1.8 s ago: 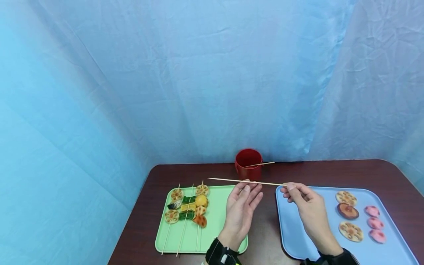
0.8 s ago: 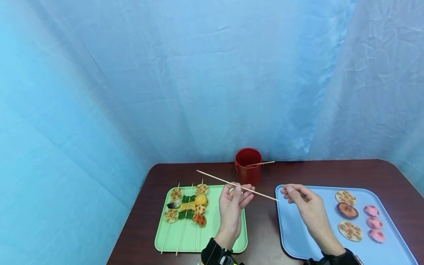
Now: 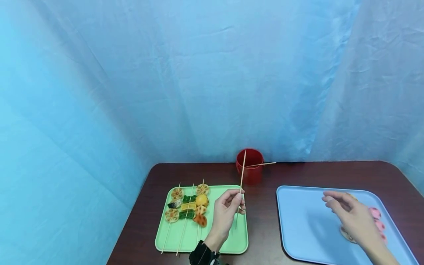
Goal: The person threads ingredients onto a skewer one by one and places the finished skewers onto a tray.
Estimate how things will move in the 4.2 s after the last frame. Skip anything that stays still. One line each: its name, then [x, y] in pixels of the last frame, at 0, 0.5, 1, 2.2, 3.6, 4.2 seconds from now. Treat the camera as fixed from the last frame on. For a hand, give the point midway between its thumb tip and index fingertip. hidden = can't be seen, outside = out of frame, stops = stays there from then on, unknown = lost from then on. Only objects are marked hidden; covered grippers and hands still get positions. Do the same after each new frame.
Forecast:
wooden skewer: [241, 188] [241, 190] [241, 191] [241, 192] [254, 206] [261, 213]
lotus root slice: [347, 233] [347, 233] [351, 234] [351, 231] [319, 198] [306, 192]
left hand: [244, 193] [243, 197] [242, 199] [241, 201] [252, 211] [258, 218]
right hand: [324, 194] [346, 210] [349, 229] [346, 233] [315, 189] [304, 183]

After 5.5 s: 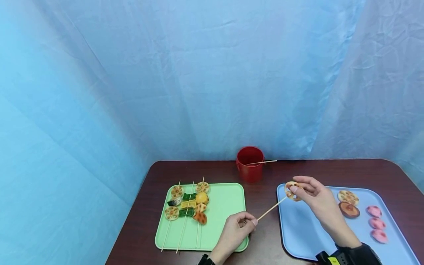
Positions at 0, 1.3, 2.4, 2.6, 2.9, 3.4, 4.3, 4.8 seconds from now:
wooden skewer: [264, 214] [269, 207] [262, 204] [260, 204] [259, 204] stops
lotus root slice: [293, 191] [273, 203] [262, 205] [260, 205] stops
left hand: [258, 222] [265, 215] [258, 214] [257, 214] [256, 214] stops
right hand: [294, 180] [275, 196] [305, 189] [316, 187] [335, 190] [352, 199] [355, 211] [348, 212]

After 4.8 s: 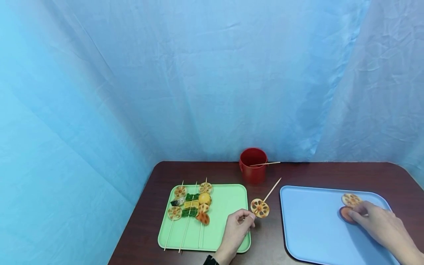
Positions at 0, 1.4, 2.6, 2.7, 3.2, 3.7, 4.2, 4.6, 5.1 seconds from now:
wooden skewer: [259, 207] [259, 208] [273, 216] [273, 216] [272, 217] [272, 216] [273, 215] [273, 214] [275, 212]
lotus root slice: [260, 208] [259, 210] [271, 220] [271, 220] [270, 220] [270, 220] [271, 218] [272, 216] [273, 214]
brown mushroom cap: [348, 214] [331, 200] [299, 192] [298, 192] [297, 192] [296, 192] [294, 193] [291, 196] [283, 200]
left hand: [256, 216] [256, 218] [265, 228] [265, 228] [265, 228] [265, 228] [266, 227] [267, 225] [269, 222]
right hand: [352, 216] [330, 198] [300, 186] [299, 185] [298, 185] [298, 185] [296, 186] [292, 188] [284, 194]

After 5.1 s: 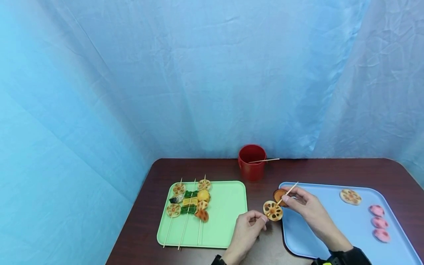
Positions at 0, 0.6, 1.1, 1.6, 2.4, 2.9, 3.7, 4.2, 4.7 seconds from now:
wooden skewer: [274, 208] [272, 208] [267, 208] stops
lotus root slice: [272, 211] [271, 210] [267, 209] stops
brown mushroom cap: [282, 197] [281, 198] [276, 197] stops
lotus root slice: [350, 197] [350, 197] [350, 197] [350, 197] [349, 196] [349, 196] [347, 199] [346, 196] [341, 193]
left hand: [268, 219] [267, 219] [262, 218] stops
right hand: [282, 190] [285, 189] [306, 186] [335, 181] [355, 193] [352, 195] [348, 195] [345, 192] [344, 190]

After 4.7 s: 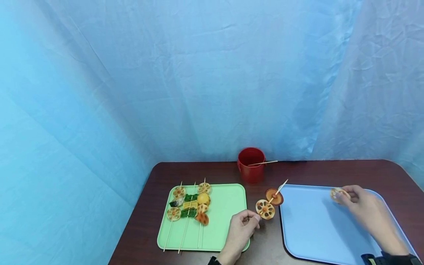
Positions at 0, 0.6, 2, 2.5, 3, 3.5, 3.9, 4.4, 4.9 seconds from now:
brown mushroom cap: [274, 197] [279, 200] [280, 203] [280, 203] [280, 203] [280, 202] [280, 201] [278, 203] [277, 203]
lotus root slice: [339, 195] [318, 194] [301, 183] [300, 183] [296, 186] [290, 189] [290, 191] [287, 192] [287, 192]
right hand: [342, 192] [321, 189] [303, 178] [303, 176] [299, 179] [293, 183] [291, 185] [289, 188] [287, 190]

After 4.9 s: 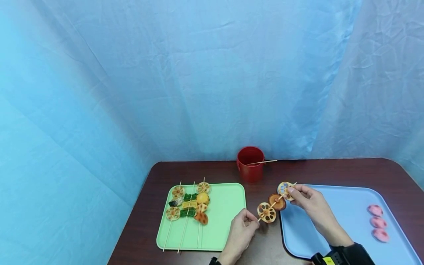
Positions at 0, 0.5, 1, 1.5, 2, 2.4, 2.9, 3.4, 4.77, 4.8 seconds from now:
wooden skewer: [270, 208] [271, 206] [270, 203] [271, 204] [271, 204] [271, 205] [261, 202] [251, 202] [217, 209] [217, 209]
lotus root slice: [266, 213] [265, 212] [263, 210] [263, 212] [265, 213] [264, 213] [254, 210] [246, 211] [218, 212] [218, 212]
brown mushroom cap: [277, 202] [276, 203] [275, 202] [275, 200] [275, 202] [275, 202] [264, 199] [254, 199] [218, 200] [218, 200]
lotus root slice: [286, 191] [285, 191] [285, 190] [285, 190] [285, 191] [285, 191] [275, 189] [262, 186] [219, 189] [219, 189]
left hand: [259, 222] [260, 218] [259, 217] [259, 220] [260, 220] [259, 219] [249, 217] [241, 220] [220, 223] [220, 223]
right hand: [287, 189] [286, 188] [286, 188] [286, 187] [286, 188] [287, 187] [293, 186] [296, 186] [292, 187] [292, 187]

